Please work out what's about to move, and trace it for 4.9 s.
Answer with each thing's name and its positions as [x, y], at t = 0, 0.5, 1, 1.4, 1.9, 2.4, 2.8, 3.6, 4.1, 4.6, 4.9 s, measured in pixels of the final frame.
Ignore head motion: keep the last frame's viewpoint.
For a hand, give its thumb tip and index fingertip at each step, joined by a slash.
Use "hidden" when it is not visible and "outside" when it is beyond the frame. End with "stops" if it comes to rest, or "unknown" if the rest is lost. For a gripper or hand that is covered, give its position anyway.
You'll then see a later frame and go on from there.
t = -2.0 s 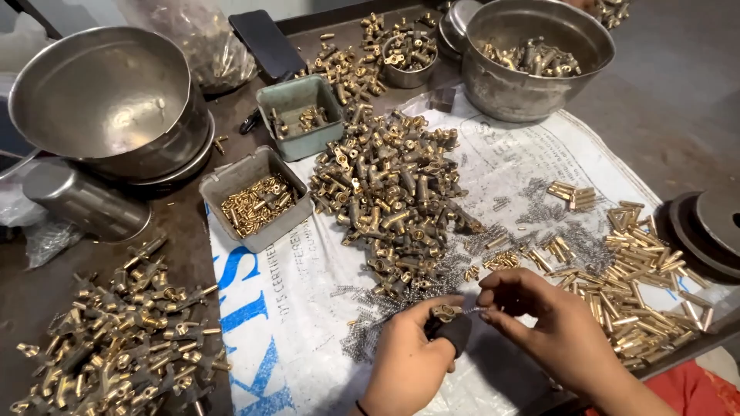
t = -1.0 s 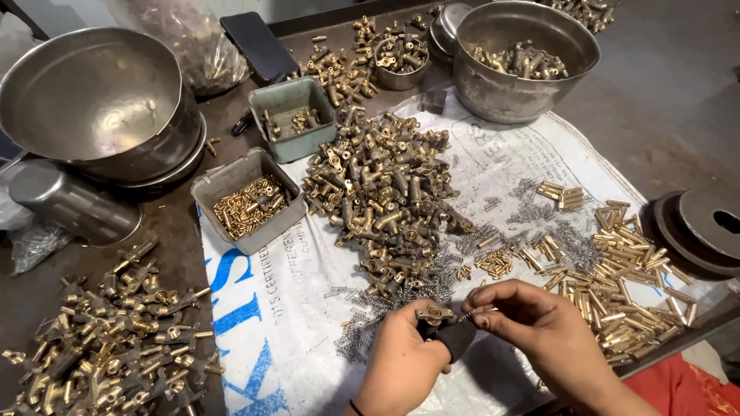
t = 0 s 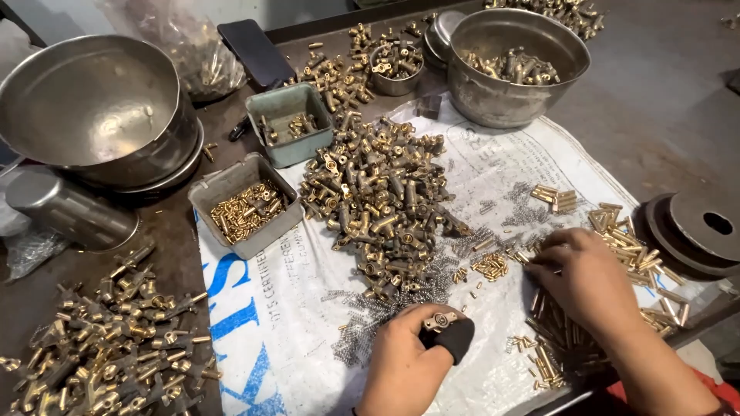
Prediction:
brass and dark metal fitting: [438, 324] [445, 330] [452, 340] [442, 371] [432, 347] [433, 350] [440, 368] [407, 301] [438, 332] [442, 323] [435, 321]
left hand: [459, 328]/[455, 318] [450, 357]/[461, 330] [453, 360]/[454, 349] [461, 331]/[467, 360] [426, 295]/[451, 339] [418, 304]/[436, 325] [457, 325]/[468, 350] [431, 306]/[432, 287] [453, 335]/[454, 310] [467, 334]/[460, 314] [456, 329]/[457, 311]
right hand: [532, 263]/[540, 248] [481, 319]/[475, 307] [470, 334]/[473, 320] [476, 344]/[468, 329] [489, 311]/[473, 291] [458, 348]/[454, 329] [472, 253]/[474, 239] [481, 329]/[467, 312] [484, 323]/[471, 308] [526, 244]/[531, 233] [502, 254]/[486, 239]

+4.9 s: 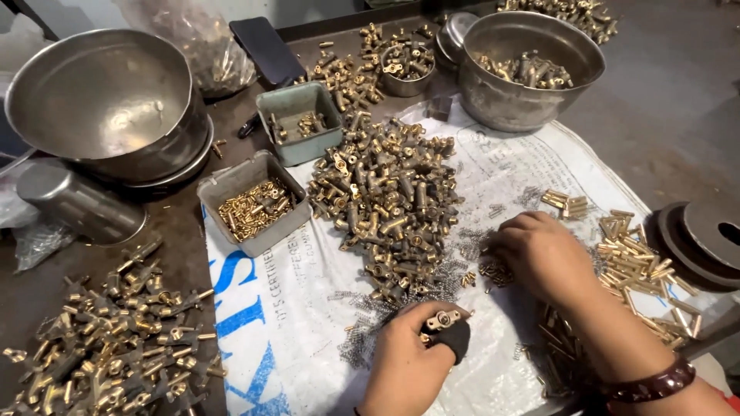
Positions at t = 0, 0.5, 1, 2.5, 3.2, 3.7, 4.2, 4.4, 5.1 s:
brass and dark metal fitting: [439, 324] [449, 327] [456, 343] [432, 356] [446, 353] [445, 320] [438, 312] [436, 312] [349, 305]
small brass pin: hidden [501, 270] [472, 333] hidden hidden hidden hidden hidden hidden
left hand: [460, 332]/[461, 314] [468, 335]/[456, 321] [467, 358]/[467, 336] [425, 307]/[449, 330] [470, 332]/[469, 334] [464, 324]/[448, 298] [458, 317]/[460, 303] [456, 319]/[459, 306] [351, 303]/[363, 264]
right hand: [507, 257]/[490, 242] [502, 280]/[503, 268] [488, 322]/[484, 316] [458, 338]/[459, 321] [456, 238]/[456, 219] [476, 246]/[472, 232] [464, 177]/[450, 156] [458, 182]/[452, 166] [480, 358]/[468, 312]

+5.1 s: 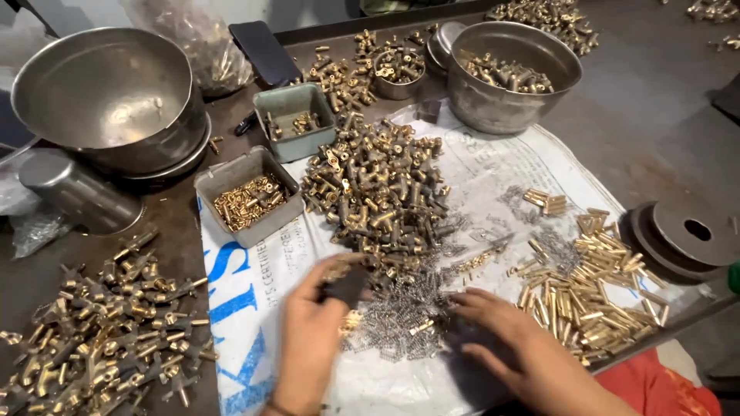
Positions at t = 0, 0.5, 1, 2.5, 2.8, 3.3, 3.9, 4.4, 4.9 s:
brass and dark metal fitting: [343, 298] [170, 302] [129, 297] hidden hidden hidden hidden hidden hidden
brass and dark metal fitting: hidden hidden hidden [424, 338] [416, 335] [420, 336] [421, 339] [417, 363] [402, 340]
left hand: [346, 297]/[359, 260] [182, 326]/[173, 285] [137, 320]/[118, 285] [424, 356]/[427, 322] [427, 351]/[428, 323] [422, 349]/[424, 322] [415, 366]/[430, 329] [423, 340]/[431, 355] [401, 312]/[418, 338]
right hand: [469, 353]/[458, 308] [506, 336]/[513, 309] [508, 337]/[512, 317] [446, 342]/[447, 329] [500, 271]/[496, 250] [541, 256]/[542, 245] [454, 318]/[445, 311] [442, 352]/[432, 330] [445, 363]/[445, 341]

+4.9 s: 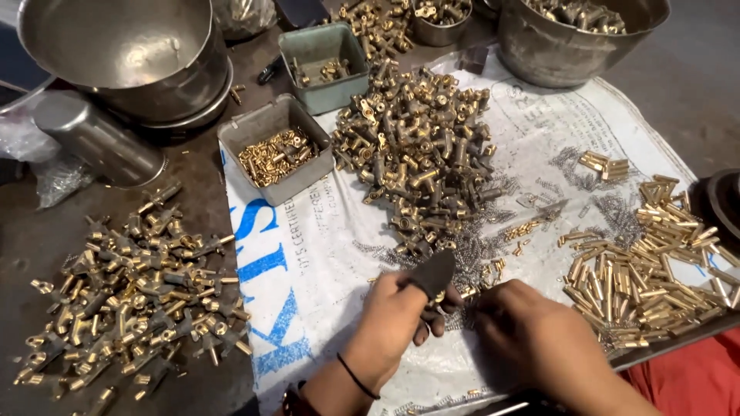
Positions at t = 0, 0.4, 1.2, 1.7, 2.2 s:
brass and dark metal fitting: [437, 300] [429, 301] [437, 302] [437, 293] [436, 283]
left hand: [437, 272]/[454, 299] [421, 256]/[430, 286] [427, 287]/[433, 270] [442, 277]/[443, 295] [425, 254]/[454, 285]
right hand: [480, 326]/[480, 304] [476, 310]/[458, 287] [457, 305]/[459, 292] [462, 313]/[464, 309] [494, 270]/[485, 239]

